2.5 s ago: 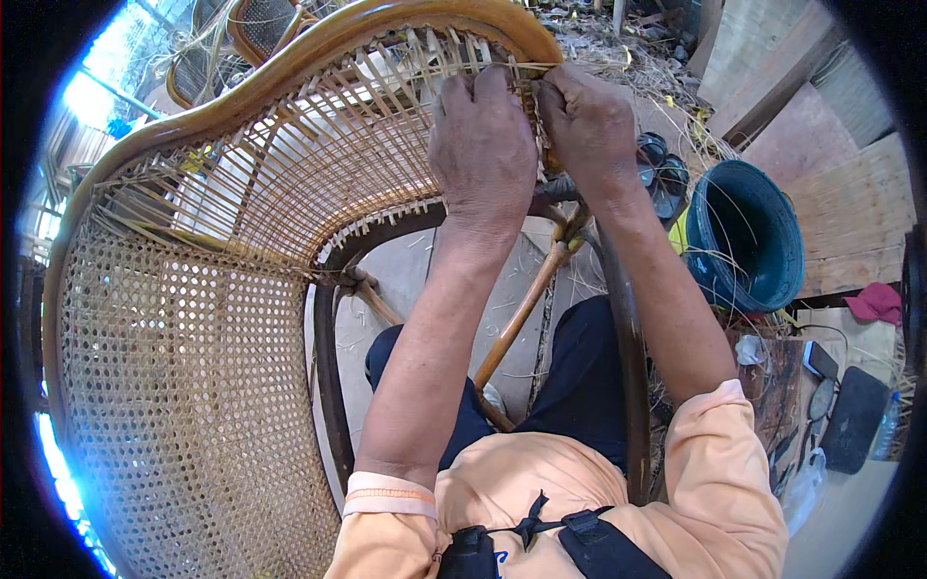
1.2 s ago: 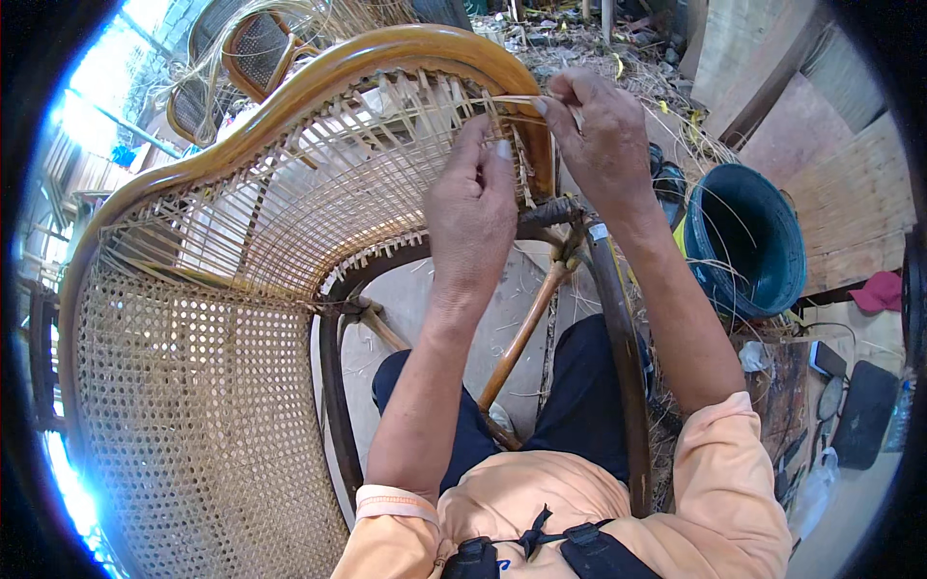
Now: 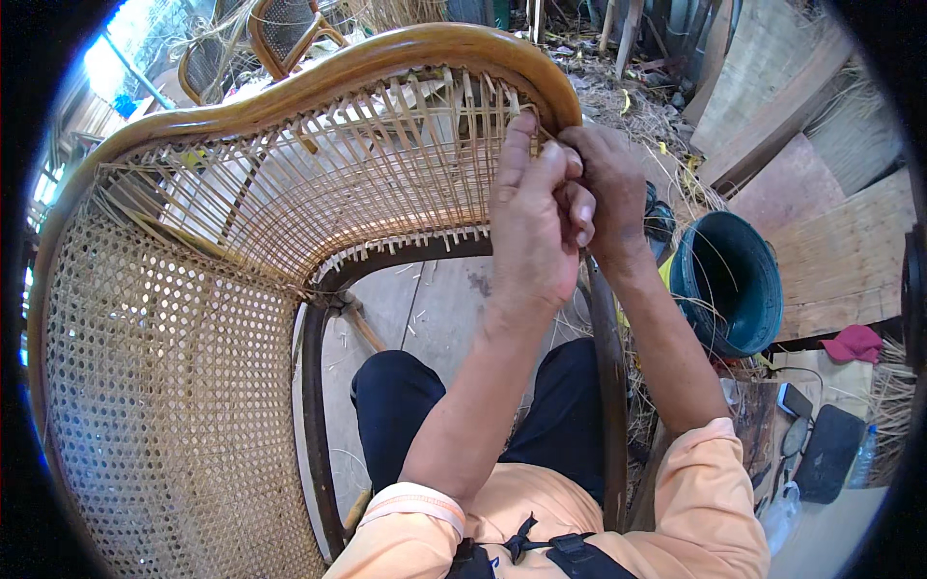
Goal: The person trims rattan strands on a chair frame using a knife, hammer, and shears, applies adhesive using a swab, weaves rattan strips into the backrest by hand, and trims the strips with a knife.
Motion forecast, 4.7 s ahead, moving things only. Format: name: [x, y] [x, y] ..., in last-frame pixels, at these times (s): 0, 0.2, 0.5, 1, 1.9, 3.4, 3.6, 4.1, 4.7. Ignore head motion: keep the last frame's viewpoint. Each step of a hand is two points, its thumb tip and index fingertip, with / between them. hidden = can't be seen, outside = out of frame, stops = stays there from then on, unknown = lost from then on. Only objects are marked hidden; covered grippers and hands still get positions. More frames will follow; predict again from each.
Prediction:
long thin rattan strip: [542, 127] [541, 125] [551, 145] [534, 218] [534, 217] [556, 116] [558, 73] [539, 67] [548, 130]
left hand: [550, 146]/[544, 118] [538, 143]/[539, 114] [502, 160]/[528, 134] [475, 300]/[491, 292] [471, 308]/[506, 291] [508, 320]/[516, 314] [505, 232]/[504, 210] [466, 151]/[485, 131] [458, 142]/[479, 111]
right hand: [564, 162]/[567, 142] [559, 166]/[563, 146] [574, 134]/[583, 121] [546, 114]/[554, 106] [562, 126]/[563, 122] [548, 115]/[582, 110] [567, 69]/[568, 97] [565, 59]/[522, 75] [583, 159]/[568, 156]

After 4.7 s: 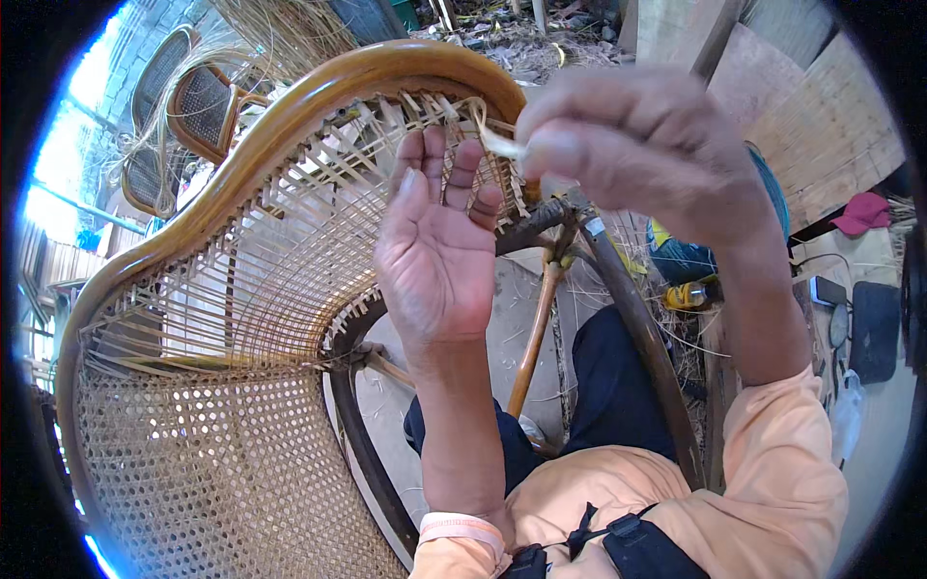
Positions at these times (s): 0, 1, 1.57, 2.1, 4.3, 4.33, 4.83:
long thin rattan strip: [490, 136] [493, 91] [493, 136] [499, 144] [493, 130] stops
left hand: [404, 175]/[414, 133] [451, 179]/[444, 143] [496, 210]/[464, 156] [501, 188]/[457, 137] [465, 155]/[450, 135] [461, 157]/[447, 132] [446, 152]/[436, 129]
right hand: [541, 157]/[523, 155] [542, 154]/[548, 134] [525, 143]/[524, 140] [527, 152]/[523, 146] [520, 131]/[522, 127] [520, 131]/[522, 126] [524, 127]/[530, 115]

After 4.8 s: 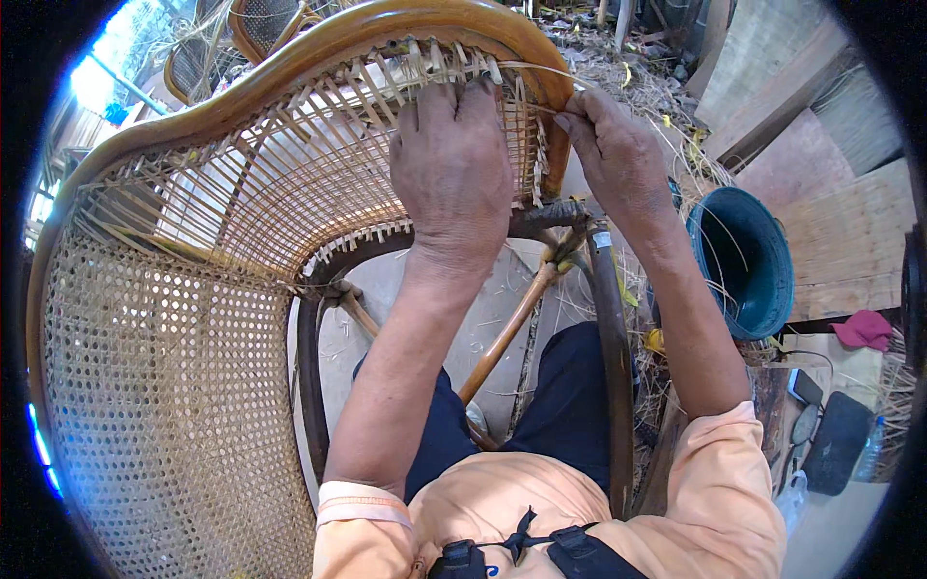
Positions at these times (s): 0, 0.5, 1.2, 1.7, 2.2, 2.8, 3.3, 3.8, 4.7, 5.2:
long thin rattan strip: [539, 110] [539, 105] [544, 111] [562, 111] [558, 110] [607, 149] [572, 120] [499, 107] [585, 134] [569, 126]
dark metal shears: hidden hidden hidden hidden hidden hidden hidden [590, 492] [660, 339] hidden
translucent white plastic bag: [792, 501] [792, 501] [792, 501] [792, 501] [792, 501] [792, 501] [794, 510] [811, 386] stops
left hand: [482, 116]/[480, 91] [496, 125]/[487, 92] [450, 143]/[452, 129] [203, 201]/[212, 166] [216, 178]/[232, 156] [258, 192]/[226, 158] [289, 205]/[289, 183] [395, 205]/[405, 194] [303, 196]/[317, 177] [261, 203]/[274, 171]
right hand: [566, 119]/[575, 110] [569, 119]/[578, 113] [591, 125]/[596, 118] [821, 329]/[825, 318] [759, 504]/[766, 497] [766, 502]/[770, 503] [795, 527]/[798, 526] [607, 505]/[590, 459] [637, 369]/[659, 362] [762, 435]/[801, 432]

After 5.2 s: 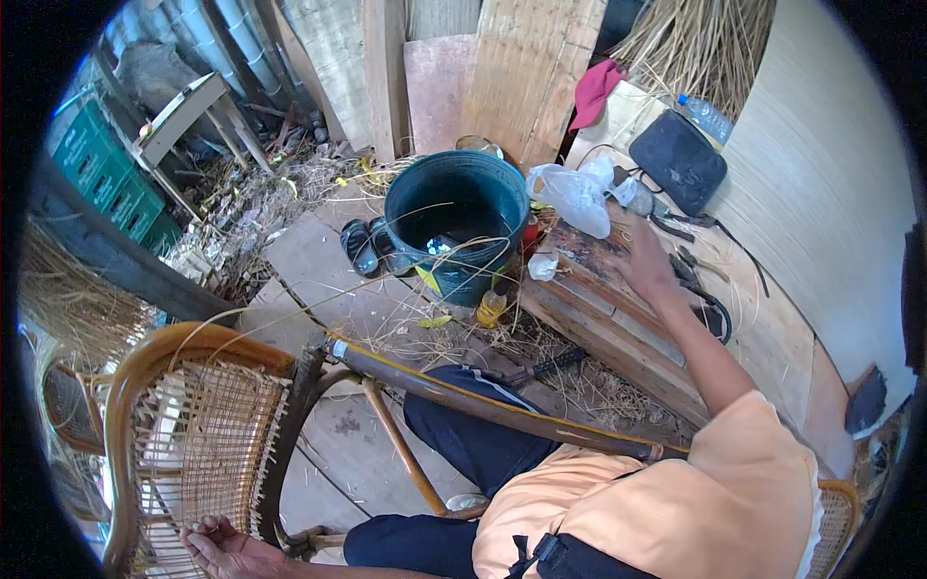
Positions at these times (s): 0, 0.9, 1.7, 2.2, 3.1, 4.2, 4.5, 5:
long thin rattan strip: [253, 316] [217, 353] [202, 371] [208, 362] [212, 357] [204, 355] [202, 360] [197, 373]
left hand: [192, 545]/[178, 522] [219, 551]/[218, 553] [210, 406]/[196, 395] [212, 391]/[192, 386] [197, 383]/[192, 391] [208, 397]/[180, 383] [197, 392]/[186, 391] [192, 403]/[184, 404]
right hand: [611, 257]/[631, 212] [452, 225]/[425, 210] [221, 351]/[213, 346] [218, 342]/[216, 338] [223, 330]/[226, 325] [218, 335]/[214, 329] [210, 342]/[203, 337] [208, 353]/[207, 344]

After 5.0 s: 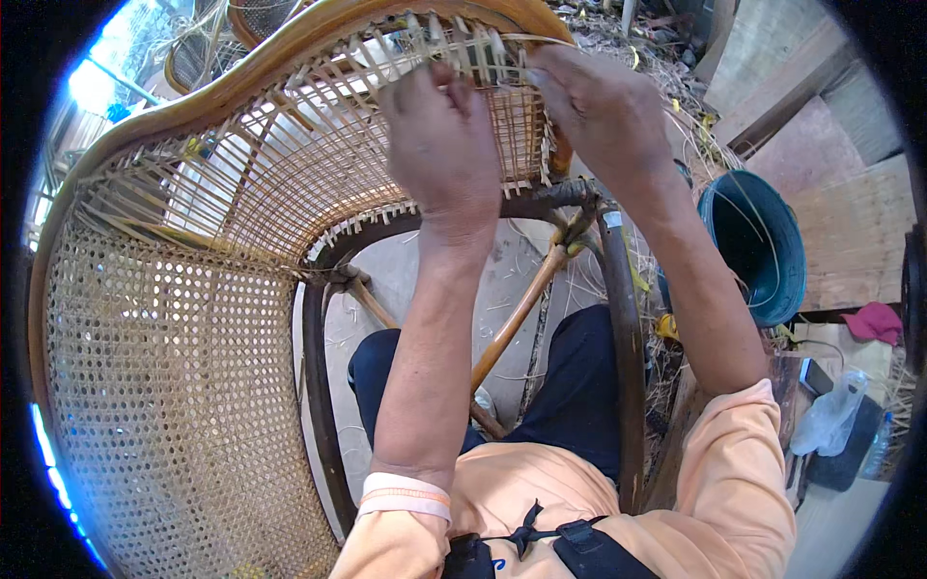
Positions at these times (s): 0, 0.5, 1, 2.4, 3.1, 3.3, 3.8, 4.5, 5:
long thin rattan strip: [504, 75] [513, 82] [513, 75] [482, 83] [486, 86] [483, 82] [482, 93] [487, 90] [427, 108]
left hand: [458, 87]/[448, 79] [469, 77]/[451, 72] [470, 85]/[462, 87] [455, 89]/[445, 86] [445, 88]/[433, 84] [442, 91]/[429, 90] [431, 92]/[426, 86] [434, 90]/[426, 82] [232, 209]/[230, 208]
right hand: [543, 77]/[549, 72] [547, 80]/[554, 75] [543, 77]/[545, 67] [518, 75]/[522, 71] [526, 80]/[528, 70] [512, 77]/[518, 65] [498, 100]/[519, 86] [521, 96]/[531, 77] [514, 128]/[512, 100]

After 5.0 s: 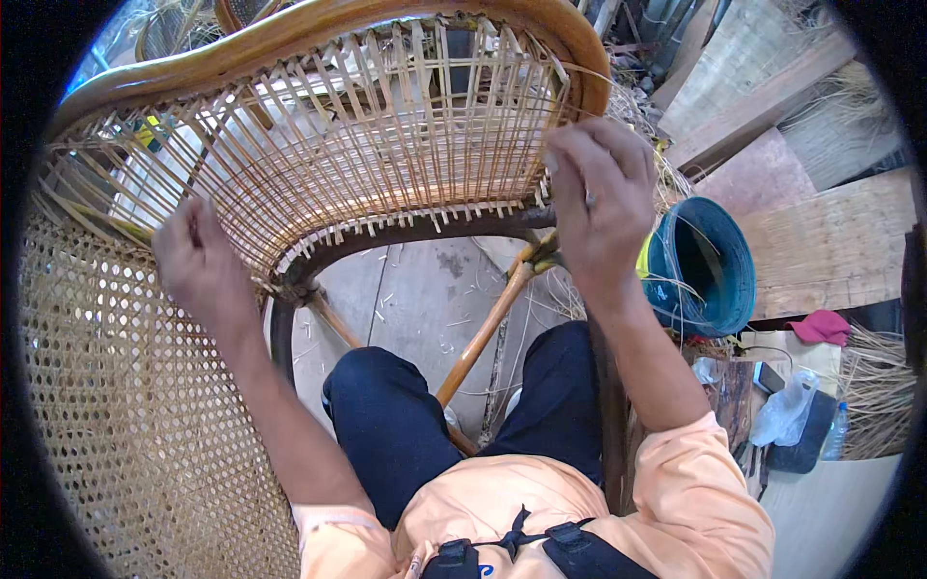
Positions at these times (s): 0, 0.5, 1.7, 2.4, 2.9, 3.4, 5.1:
long thin rattan strip: [463, 119] [471, 121] [501, 113] [469, 99] [484, 109] [477, 106] [463, 110]
left hand: [205, 206]/[203, 204] [351, 142]/[346, 126] [446, 106]/[437, 105] [422, 116]/[413, 105] [467, 137]/[432, 98] [467, 139]/[437, 99] [406, 104]/[393, 98]
right hand: [549, 155]/[557, 129] [529, 136]/[531, 117] [540, 126]/[549, 120] [514, 112]/[519, 104] [521, 122]/[526, 110] [512, 114]/[511, 98] [505, 112]/[502, 92]

